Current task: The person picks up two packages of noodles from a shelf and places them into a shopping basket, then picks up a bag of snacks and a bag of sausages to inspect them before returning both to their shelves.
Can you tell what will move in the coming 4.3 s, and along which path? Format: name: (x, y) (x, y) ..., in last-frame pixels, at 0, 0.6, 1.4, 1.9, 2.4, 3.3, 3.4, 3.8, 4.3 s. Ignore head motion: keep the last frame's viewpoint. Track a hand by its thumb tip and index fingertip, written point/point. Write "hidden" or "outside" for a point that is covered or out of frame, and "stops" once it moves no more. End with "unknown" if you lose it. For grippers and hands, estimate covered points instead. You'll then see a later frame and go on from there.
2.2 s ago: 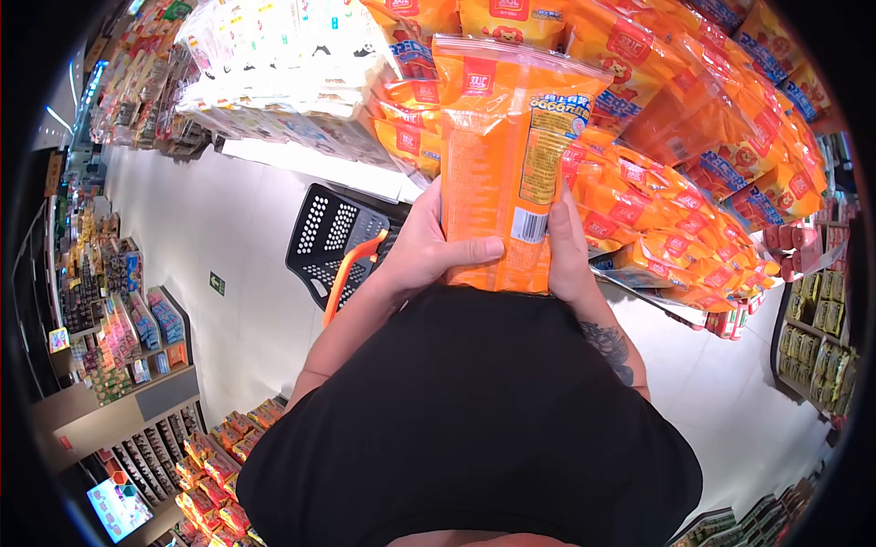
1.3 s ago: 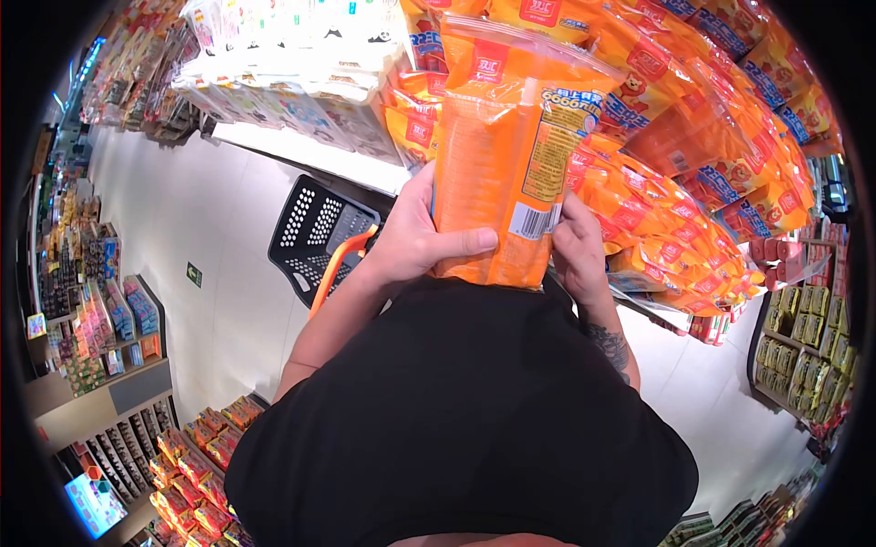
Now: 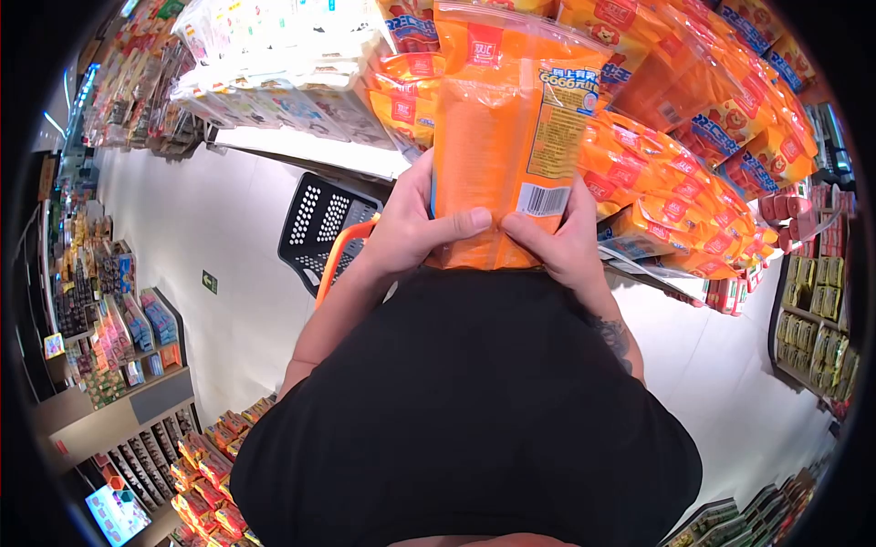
orange bag of sausages: (508, 137) (474, 142) (461, 187) (468, 144) (488, 157) (509, 167) stops
black shopping basket with orange handle: (331, 232) (331, 232) (331, 232) (331, 232) (331, 232) (332, 230) (333, 232) (329, 241) (317, 253)
left hand: (486, 214)/(476, 149) (447, 205)/(450, 150) (417, 243)/(415, 194) (408, 241)/(414, 219) (404, 248)/(407, 227) (337, 289)/(335, 294) (342, 287)/(338, 292) (349, 273)/(345, 278) (327, 294)/(329, 291)
right hand: (508, 224)/(528, 150) (505, 195)/(529, 138) (445, 162)/(458, 182) (501, 122)/(519, 122) (506, 144)/(525, 146) (414, 245)/(417, 235) (416, 267)/(415, 254) (382, 250)/(372, 226) (333, 274)/(330, 268)

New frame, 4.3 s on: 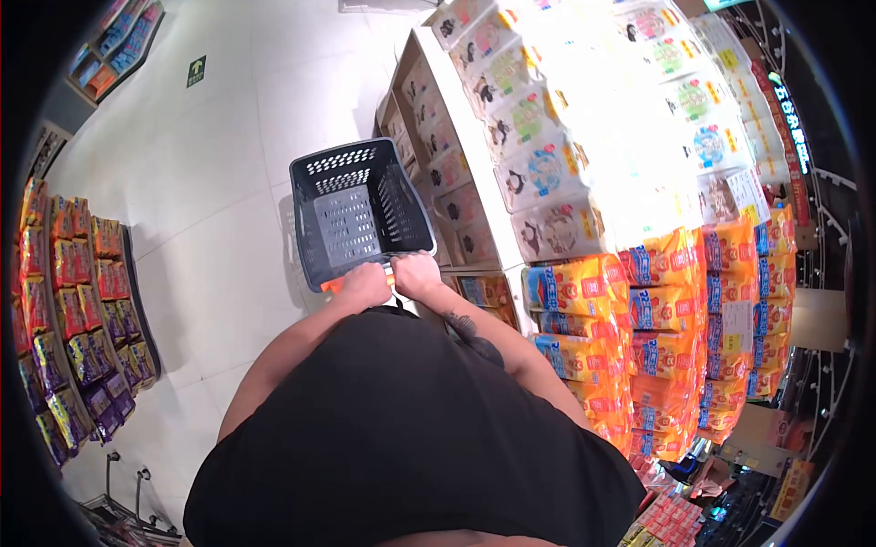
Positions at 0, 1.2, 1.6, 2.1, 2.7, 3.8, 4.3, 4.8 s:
black shopping basket with orange handle: (356, 213) (304, 108) (301, 78) (325, 43) (339, 27) outside outside outside
left hand: (380, 288)/(376, 283) (287, 141)/(282, 144) (287, 101)/(281, 103) (302, 54)/(297, 56) (286, 46)/(285, 48) outside outside outside
right hand: (398, 276)/(399, 269) (302, 143)/(308, 141) (298, 97)/(305, 96) (310, 59)/(316, 60) (293, 49)/(297, 52) outside outside outside

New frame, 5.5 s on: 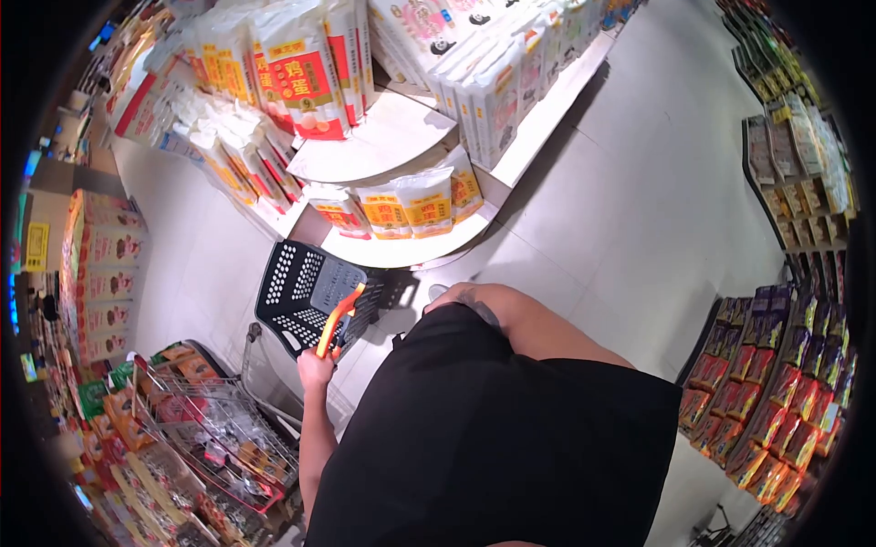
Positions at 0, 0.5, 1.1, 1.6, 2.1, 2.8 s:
black shopping basket with orange handle: (315, 295) (300, 285) (272, 279) (261, 291) (249, 299) (241, 280)
left hand: (328, 353)/(325, 355) (307, 344)/(305, 345) (286, 330)/(281, 328) (277, 323)/(272, 322) (274, 323)/(271, 322) (254, 309)/(252, 307)
right hand: (432, 314)/(435, 289) (412, 297)/(416, 291) unknown

